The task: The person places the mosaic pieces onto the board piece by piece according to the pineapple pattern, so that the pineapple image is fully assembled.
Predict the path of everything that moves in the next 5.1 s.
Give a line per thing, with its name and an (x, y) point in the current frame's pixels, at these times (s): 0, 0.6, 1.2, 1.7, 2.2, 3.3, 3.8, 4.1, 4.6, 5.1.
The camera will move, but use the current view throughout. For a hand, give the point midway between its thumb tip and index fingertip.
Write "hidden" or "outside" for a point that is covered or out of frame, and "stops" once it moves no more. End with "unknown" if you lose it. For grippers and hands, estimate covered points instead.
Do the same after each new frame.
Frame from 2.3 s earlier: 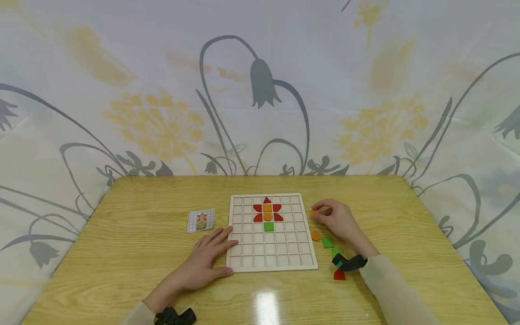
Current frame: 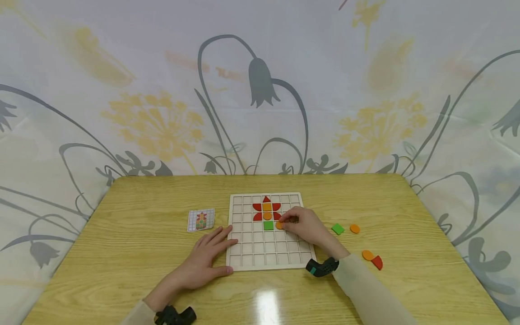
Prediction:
right hand: (283, 223) (282, 224) (289, 218) (316, 212) (348, 215) (351, 227) (351, 227) (353, 228) (354, 229) (354, 221)

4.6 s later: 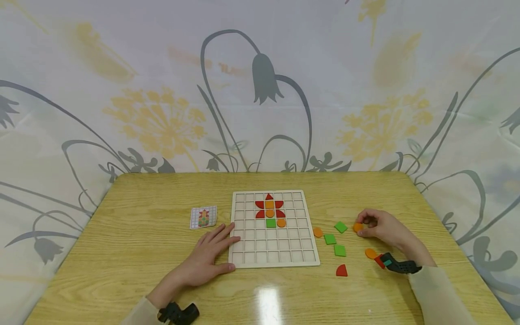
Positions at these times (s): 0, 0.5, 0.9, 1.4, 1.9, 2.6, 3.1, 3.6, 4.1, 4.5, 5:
orange round mosaic piece: (358, 227) (360, 222) (360, 221) (360, 222) (354, 219) (334, 218) (312, 219) (288, 221) (275, 223) (266, 222) (262, 223)
right hand: (358, 227) (357, 219) (358, 218) (359, 220) (354, 219) (335, 219) (314, 220) (291, 222) (276, 223) (268, 224) (263, 225)

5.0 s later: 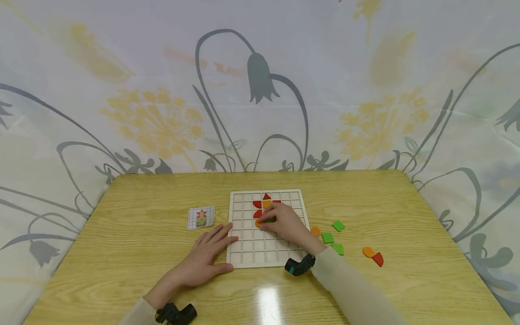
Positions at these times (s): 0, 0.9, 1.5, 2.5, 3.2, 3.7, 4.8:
right hand: (260, 225) (259, 224) (263, 216) (320, 215) (336, 224) stops

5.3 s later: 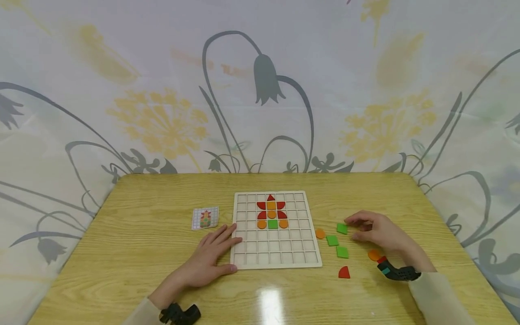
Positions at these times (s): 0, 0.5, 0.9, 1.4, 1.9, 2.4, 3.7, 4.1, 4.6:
orange round mosaic piece: (321, 234) (320, 234) (318, 229) (291, 230) (275, 235) stops
right hand: (348, 226) (318, 233) (315, 229) (289, 231) (273, 237) (272, 238) (271, 234) (282, 223) (316, 213)

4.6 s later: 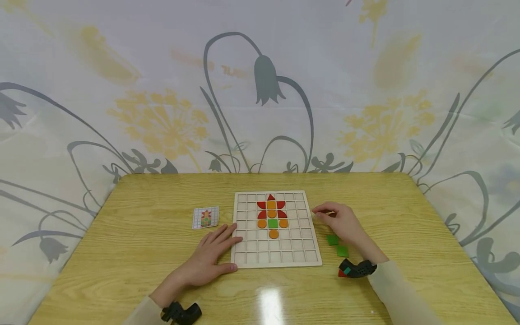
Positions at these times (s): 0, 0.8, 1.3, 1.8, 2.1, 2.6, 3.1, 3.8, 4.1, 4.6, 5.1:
green square mosaic piece: (341, 228) (341, 228) (341, 227) (340, 228) (341, 228) (339, 226) (305, 226) (287, 233) stops
right hand: (316, 212) (341, 218) (341, 222) (339, 226) (338, 227) (337, 224) (307, 226) (287, 233) stops

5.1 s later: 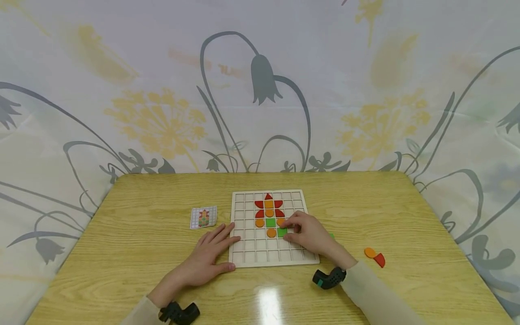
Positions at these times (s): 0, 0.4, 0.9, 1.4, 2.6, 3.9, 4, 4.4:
green square mosaic piece: (329, 238) (329, 238) (329, 238) (329, 238) (330, 237) (331, 231) (330, 230) (327, 224)
right hand: (284, 232) (290, 227) (312, 225) (329, 231) (329, 235) (332, 231) (332, 229) (326, 221)

